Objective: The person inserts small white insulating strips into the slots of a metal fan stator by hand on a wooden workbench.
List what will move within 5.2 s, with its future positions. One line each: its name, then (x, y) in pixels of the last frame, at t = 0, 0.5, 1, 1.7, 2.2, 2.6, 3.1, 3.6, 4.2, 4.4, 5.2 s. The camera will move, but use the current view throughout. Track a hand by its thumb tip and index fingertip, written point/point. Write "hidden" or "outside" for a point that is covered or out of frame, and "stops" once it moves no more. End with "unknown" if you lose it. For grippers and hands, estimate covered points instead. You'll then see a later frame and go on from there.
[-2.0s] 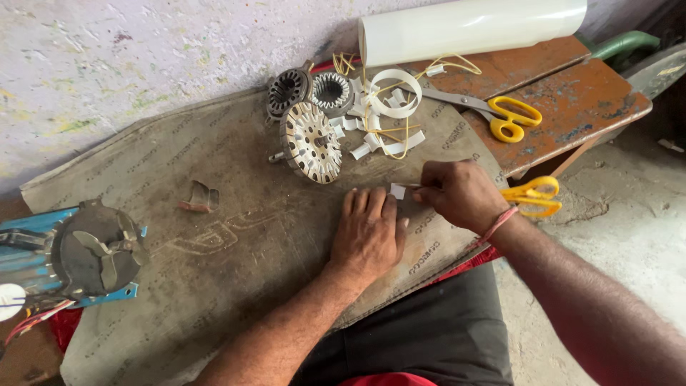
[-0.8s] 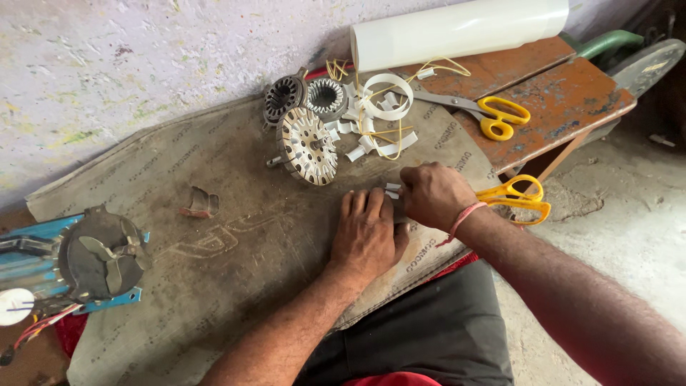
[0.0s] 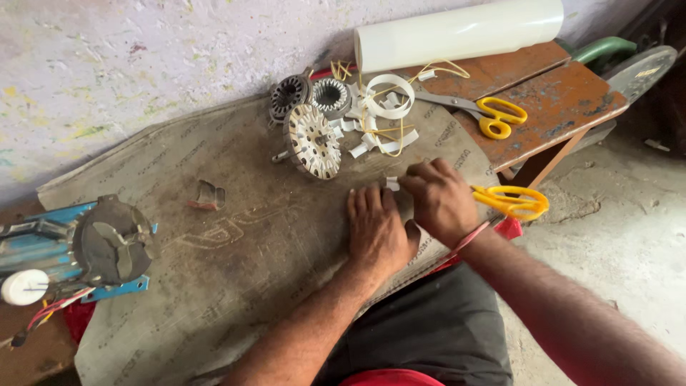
yellow-handled scissors: (480, 194) (479, 205) (484, 209) (483, 140) (470, 143) stops
left hand: (411, 224)/(385, 189) (373, 197)/(396, 155) (375, 193)/(390, 157) (392, 182)/(393, 166) (384, 183)/(379, 175) (381, 184)/(377, 176) (376, 185)/(376, 183) (376, 189)/(373, 186) (373, 190)/(372, 186) (373, 188)/(372, 186) (372, 196)/(381, 188)
right hand: (416, 196)/(400, 180) (418, 200)/(396, 179) (420, 209)/(400, 190) (434, 152)/(415, 148) (407, 180)/(404, 170) (394, 184)/(392, 181) (398, 185)/(391, 184) (399, 188)/(389, 185) (403, 199)/(387, 185) (403, 201)/(392, 189) (415, 188)/(396, 183)

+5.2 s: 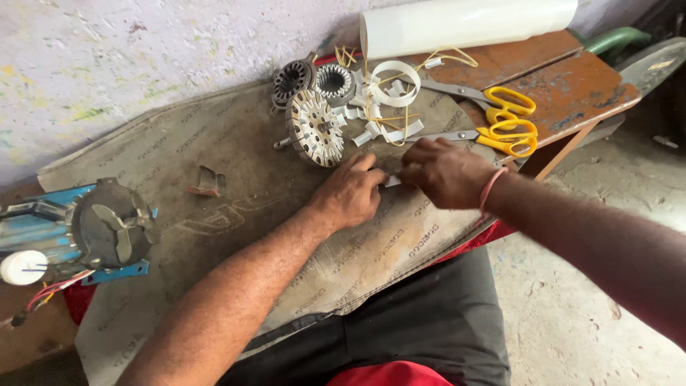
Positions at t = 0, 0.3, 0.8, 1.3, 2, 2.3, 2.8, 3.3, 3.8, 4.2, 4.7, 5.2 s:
yellow-handled scissors: (477, 134) (492, 139) (489, 202) (498, 197) (496, 201) (512, 204) (498, 181) (487, 172) (487, 172) (505, 150) (483, 139) (483, 139)
small white insulating strip: (391, 180) (396, 183) (401, 173) (398, 173) (399, 174) (402, 177) (400, 175) (396, 174) (395, 173) (393, 180) (398, 156) (404, 126)
left hand: (373, 190)/(382, 182) (390, 189)/(385, 182) (404, 184)/(391, 175) (406, 200)/(392, 184) (406, 202)/(390, 191) (406, 188)/(393, 183) (387, 196)/(387, 164) (380, 194)/(389, 152) (377, 194)/(386, 158) (390, 186)/(386, 164) (396, 142)/(398, 133) (387, 141)/(393, 111)
right hand: (419, 184)/(399, 177) (461, 147)/(451, 139) (454, 161)/(452, 159) (417, 172)/(431, 169) (415, 168)/(426, 167) (439, 154)/(444, 147) (434, 184)/(413, 172) (423, 187)/(404, 174) (429, 197)/(404, 181) (442, 165)/(420, 161) (434, 123)/(425, 131) (413, 133)/(409, 133)

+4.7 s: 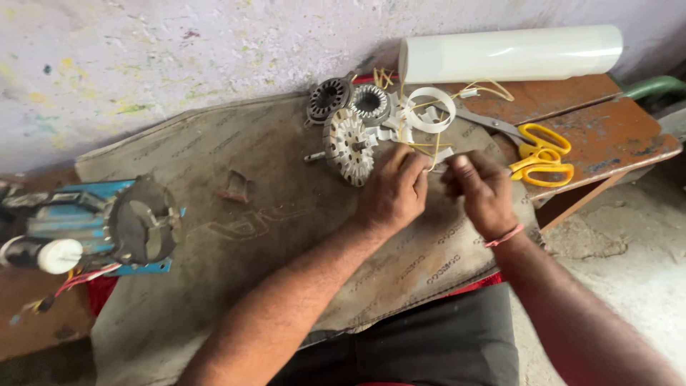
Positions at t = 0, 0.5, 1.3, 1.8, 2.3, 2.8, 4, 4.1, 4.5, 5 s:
large slotted stator with shaft: (349, 147) (349, 147) (349, 147) (349, 147) (349, 147) (349, 147) (345, 166) (346, 172) stops
small white insulating strip: (420, 184) (429, 158) (416, 173) (410, 166) (408, 168) (411, 170) (382, 184) (371, 187) (356, 188) (356, 188)
left hand: (422, 172)/(424, 164) (414, 170)/(423, 144) (408, 171)/(403, 170) (404, 170)/(404, 167) (403, 171)/(402, 170) (406, 173)/(404, 173) (341, 157)/(353, 138) (340, 166)/(352, 145) (341, 176)/(355, 154) (342, 178)/(356, 154)
right hand: (458, 158)/(447, 164) (435, 165)/(432, 165) (421, 178)/(424, 175) (412, 183)/(413, 164) (409, 183)/(411, 171) (414, 187)/(415, 176) (387, 198)/(392, 185) (375, 200)/(382, 187) (364, 197)/(368, 190) (362, 194)/(365, 191)

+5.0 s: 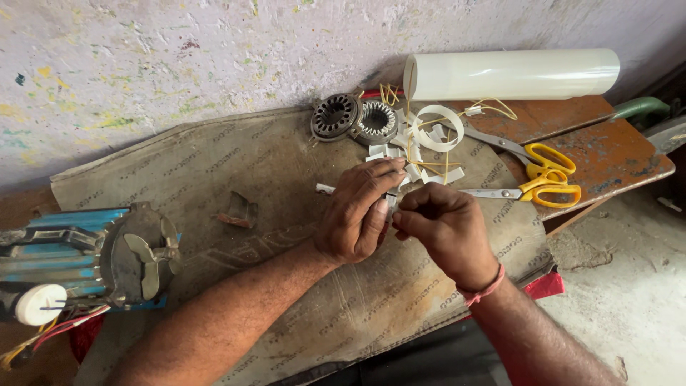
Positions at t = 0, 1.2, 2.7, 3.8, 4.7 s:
large slotted stator with shaft: (381, 196) (380, 194) (385, 190) (393, 183) (383, 179)
small white insulating strip: (392, 208) (395, 206) (397, 197) (397, 180) hidden
left hand: (385, 201)/(399, 173) (380, 196)/(395, 167) (390, 205)/(375, 145) (388, 195)/(386, 173) (381, 180)/(369, 172)
right hand: (399, 215)/(402, 212) (403, 219)/(409, 209) (384, 253)/(398, 155) (400, 196)/(413, 145) (381, 204)/(407, 148)

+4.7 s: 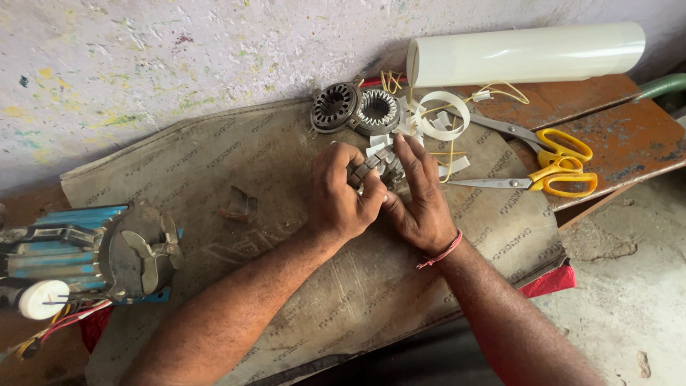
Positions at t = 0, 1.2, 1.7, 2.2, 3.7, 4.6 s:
small dark ring stator: (334, 106) (334, 106) (334, 106) (334, 106) (348, 96) (267, 185)
left hand: (374, 172)/(361, 165) (338, 150)/(323, 142) (381, 225)/(384, 133) (381, 208)/(404, 123) (376, 114)/(350, 69) (312, 199)/(301, 146)
right hand: (375, 198)/(399, 139) (413, 180)/(438, 136) (448, 170)/(465, 132) (472, 165)/(483, 134) (445, 164)/(453, 146) (456, 155)/(458, 154)

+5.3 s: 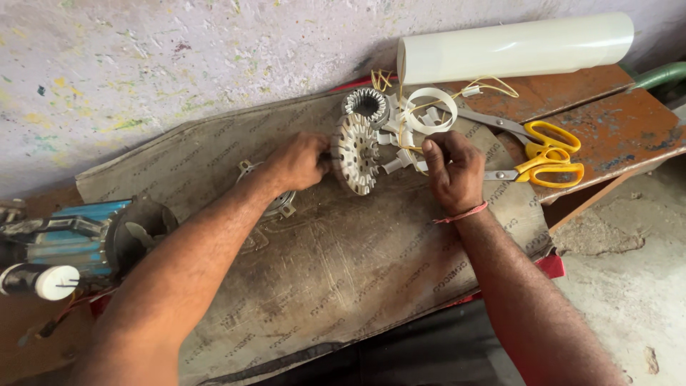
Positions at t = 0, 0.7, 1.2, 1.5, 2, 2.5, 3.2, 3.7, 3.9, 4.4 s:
large slotted stator with shaft: (356, 154) (364, 100) (371, 101) (363, 107) stops
small dark ring stator: (268, 193) (268, 193) (268, 193) (267, 189) (266, 182) (346, 175) (344, 179) (349, 175) (353, 179) (348, 181)
small white insulating strip: (393, 165) (393, 165) (393, 165) (393, 165) (389, 169) (389, 171) (390, 165) (373, 188) (367, 181) (367, 178)
left hand: (326, 166)/(335, 158) (355, 79)/(355, 70) (370, 80)/(370, 69) (326, 167)/(305, 133) (289, 188)/(272, 153) (333, 162)/(344, 141) (347, 178)/(351, 156) (352, 180)/(352, 175) (347, 175)/(343, 173) (348, 173)/(345, 169)
right hand: (425, 140)/(430, 143) (431, 134)/(436, 136) (425, 138)/(430, 138) (397, 177)/(389, 154) (403, 172)/(391, 159) (389, 175)/(386, 164) (396, 164)/(396, 164) (378, 175)/(376, 178) (356, 200)/(364, 169) (356, 187)/(359, 174)

